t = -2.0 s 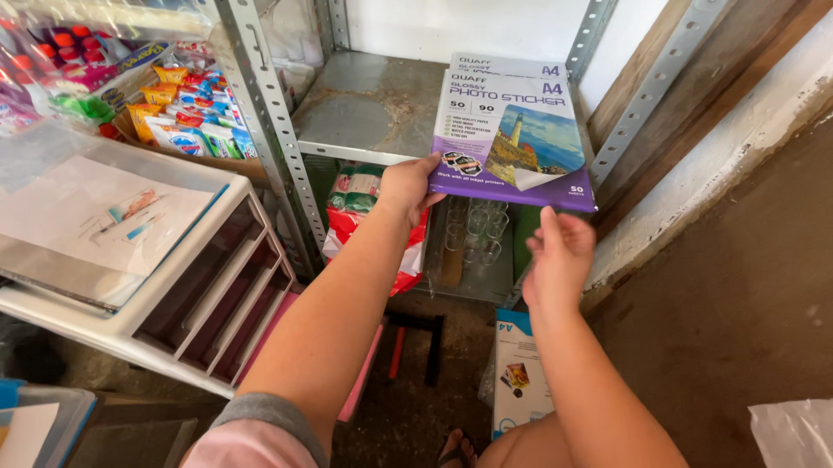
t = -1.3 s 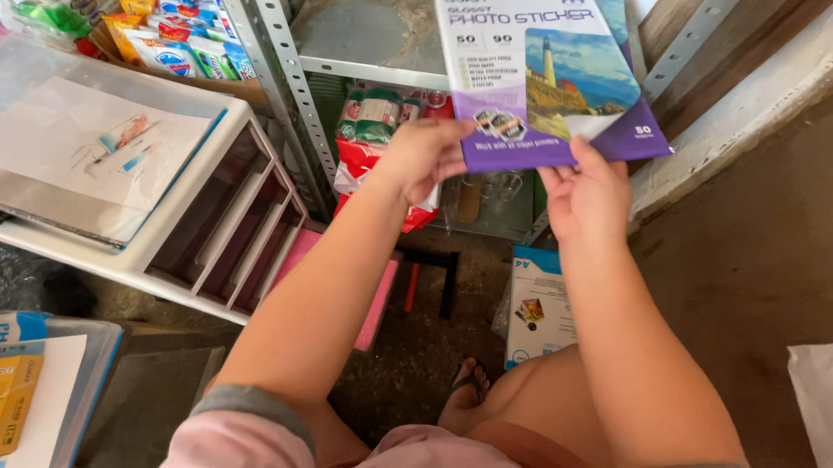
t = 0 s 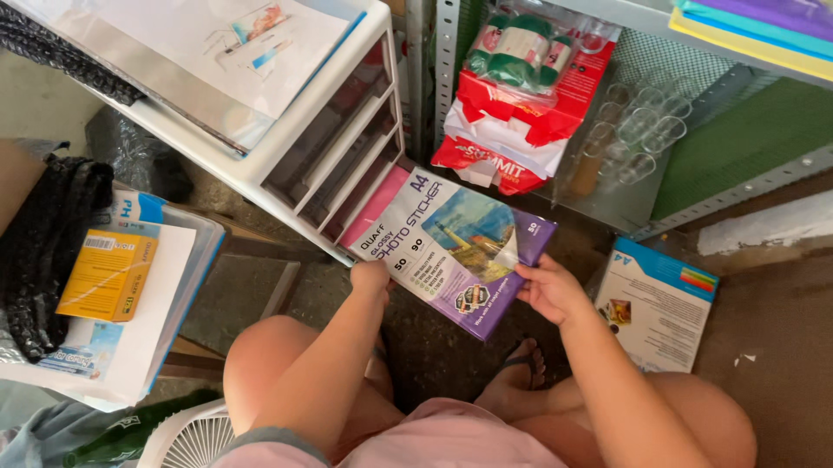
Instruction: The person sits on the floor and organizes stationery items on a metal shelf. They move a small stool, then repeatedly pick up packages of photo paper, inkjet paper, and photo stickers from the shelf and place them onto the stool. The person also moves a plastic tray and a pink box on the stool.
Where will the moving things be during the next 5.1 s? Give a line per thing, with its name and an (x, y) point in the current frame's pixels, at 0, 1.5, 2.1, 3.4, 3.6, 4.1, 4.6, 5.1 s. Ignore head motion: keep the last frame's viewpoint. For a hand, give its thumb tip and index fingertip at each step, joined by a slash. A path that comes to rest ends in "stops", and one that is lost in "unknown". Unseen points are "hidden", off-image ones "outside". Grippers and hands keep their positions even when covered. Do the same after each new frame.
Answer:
purple and white A4 photo sticker pack: (450, 251) (427, 213) (423, 223) (412, 230) stops
purple and white A4 photo sticker pack: (774, 13) (774, 13) (774, 13) (774, 13) outside (825, 34) (823, 34) (786, 120)
left hand: (387, 257)/(381, 263) (385, 214)/(372, 234) (414, 242)/(410, 248) (709, 32)/outside (709, 24)/outside (689, 16)/(671, 38) outside/(674, 22) (679, 26)/(650, 36)
right hand: (514, 266)/(517, 250) (443, 244)/(462, 246) (422, 278)/(429, 266) (755, 36)/outside (755, 47)/outside (801, 185)/outside outside outside

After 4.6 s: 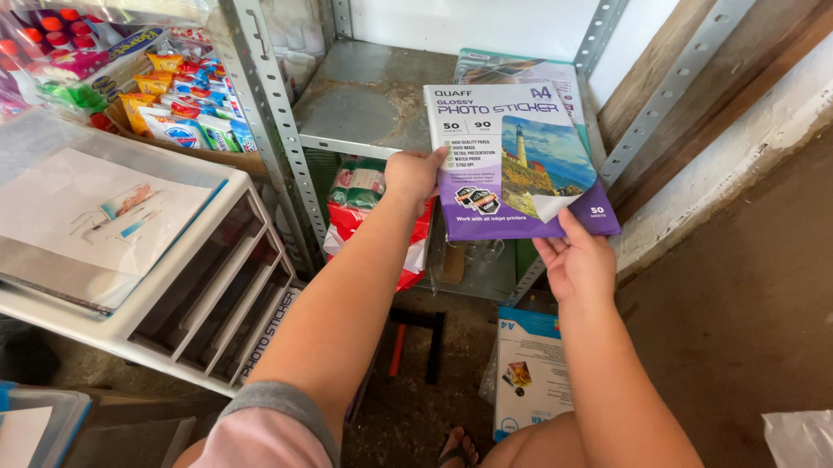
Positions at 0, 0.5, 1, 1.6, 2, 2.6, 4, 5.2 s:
purple and white A4 photo sticker pack: (514, 159) (511, 208) (478, 258) (358, 363) (345, 366) (322, 347) (322, 351) (363, 375)
left hand: (446, 148)/(441, 160) (430, 166)/(424, 171) (385, 271)/(387, 268) (292, 388)/(285, 394) (293, 422)/(283, 425) (284, 371)/(264, 375) (311, 360)/(311, 344) (463, 161)/(464, 148)
right hand: (564, 206)/(572, 213) (586, 257)/(593, 248) (573, 326)/(565, 294) (431, 353)/(427, 329) (408, 356)/(413, 338) (380, 351)/(391, 339) (458, 247)/(452, 243) (502, 165)/(505, 138)

